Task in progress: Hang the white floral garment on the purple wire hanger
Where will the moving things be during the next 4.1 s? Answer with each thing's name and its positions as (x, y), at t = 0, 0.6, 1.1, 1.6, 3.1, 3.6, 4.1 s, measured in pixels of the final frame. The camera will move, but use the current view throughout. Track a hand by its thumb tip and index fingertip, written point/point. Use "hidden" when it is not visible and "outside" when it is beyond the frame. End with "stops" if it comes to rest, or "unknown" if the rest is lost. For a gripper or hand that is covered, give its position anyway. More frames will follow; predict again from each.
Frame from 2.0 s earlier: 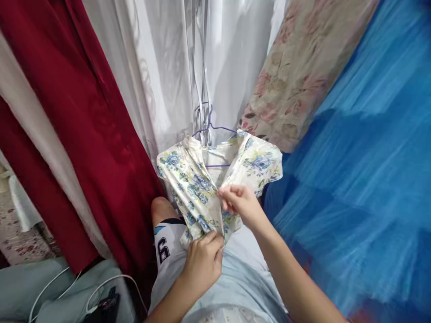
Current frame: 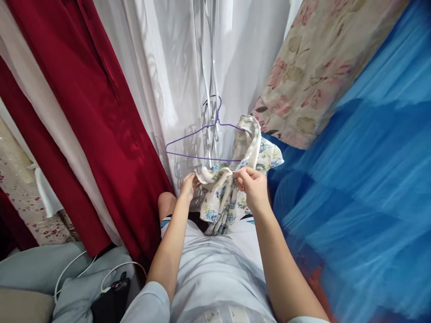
white garment with blue flowers: (232, 179) (241, 199) (245, 215) (222, 190) (217, 176) (216, 174) (215, 172)
purple wire hanger: (214, 140) (214, 140) (214, 140) (214, 140) (214, 140) (217, 129) (219, 118)
right hand: (237, 174)/(237, 179) (237, 189)/(228, 188) (241, 188)/(237, 187) unknown

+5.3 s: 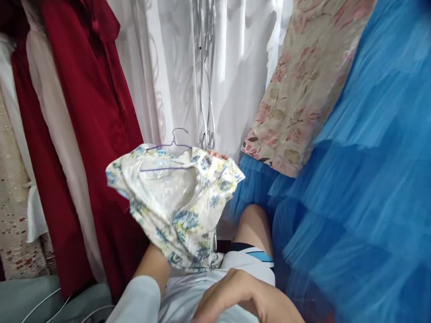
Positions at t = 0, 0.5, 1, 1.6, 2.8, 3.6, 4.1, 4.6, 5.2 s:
white garment with blue flowers: hidden hidden (200, 207) (207, 206) (209, 201) (207, 205) (208, 199) (223, 210) (234, 243)

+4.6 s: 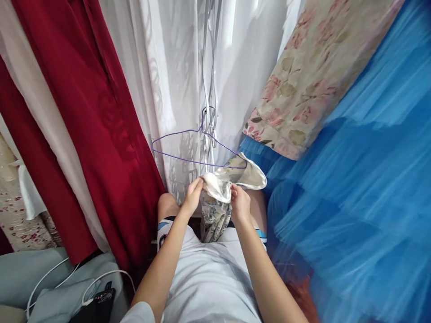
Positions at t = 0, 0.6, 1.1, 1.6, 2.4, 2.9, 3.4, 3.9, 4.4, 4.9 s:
white garment with blue flowers: (222, 191) (232, 221) (213, 189) (210, 183) (209, 182) (208, 175) (159, 225) (209, 179) (206, 187) (207, 185)
purple wire hanger: (201, 148) (201, 148) (201, 148) (201, 148) (201, 148) (206, 124) (155, 154) (227, 138) (216, 144) (217, 144)
left hand: (205, 181)/(206, 187) (229, 202)/(228, 202) (180, 179)/(177, 187) (166, 158)/(168, 152) (176, 138)/(176, 132) (179, 128)/(177, 138) (166, 133)/(176, 151) (178, 138)/(192, 149) (178, 177)/(173, 169) (180, 187)/(177, 185)
right hand: (233, 184)/(229, 187) (238, 192)/(237, 195) (226, 142)/(226, 145) (228, 143)/(228, 146) (235, 139)/(234, 145) (254, 124)/(252, 134) (210, 178)/(202, 156) (251, 164)/(255, 144) (247, 167)/(247, 141) (200, 203)/(203, 211)

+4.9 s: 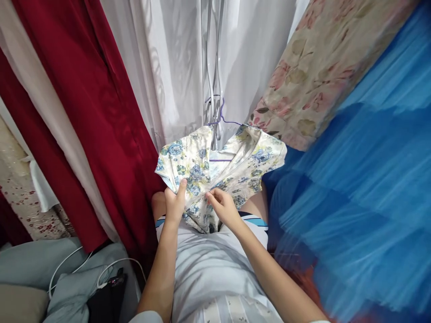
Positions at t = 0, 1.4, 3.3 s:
white garment with blue flowers: (212, 178) (223, 176) (226, 183)
left hand: (185, 180)/(182, 178) (223, 175)/(224, 171) (188, 176)/(188, 173)
right hand: (206, 195)/(208, 203) (225, 129)/(225, 140) (232, 187)/(238, 195)

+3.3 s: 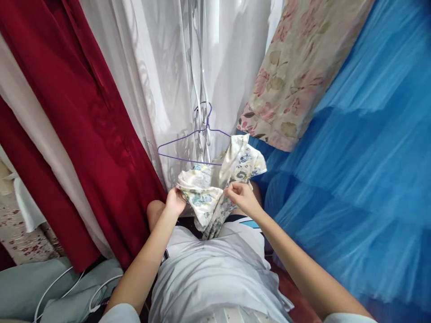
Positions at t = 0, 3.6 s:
white garment with blue flowers: (219, 188) (210, 185)
left hand: (181, 184)/(181, 181) (177, 143)/(179, 144)
right hand: (224, 191)/(230, 200) (254, 152)/(244, 154)

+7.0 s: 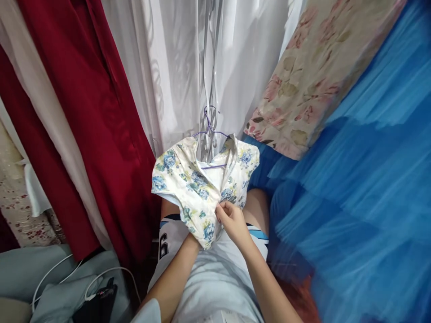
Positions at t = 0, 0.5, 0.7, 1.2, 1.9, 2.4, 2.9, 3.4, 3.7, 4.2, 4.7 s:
white garment with blue flowers: (205, 187) (204, 191) (205, 187) (202, 189) (206, 178) (207, 186) (202, 179) (216, 191) (213, 211) (239, 210) (215, 192)
right hand: (216, 206)/(218, 215) (226, 209)/(229, 218) (225, 208)/(226, 215) (210, 214)/(214, 222) (211, 147)/(211, 153) (214, 153)/(216, 159) (209, 175)/(213, 181) (229, 182)/(226, 186) (215, 189)/(211, 196) (258, 186)/(263, 188) unknown

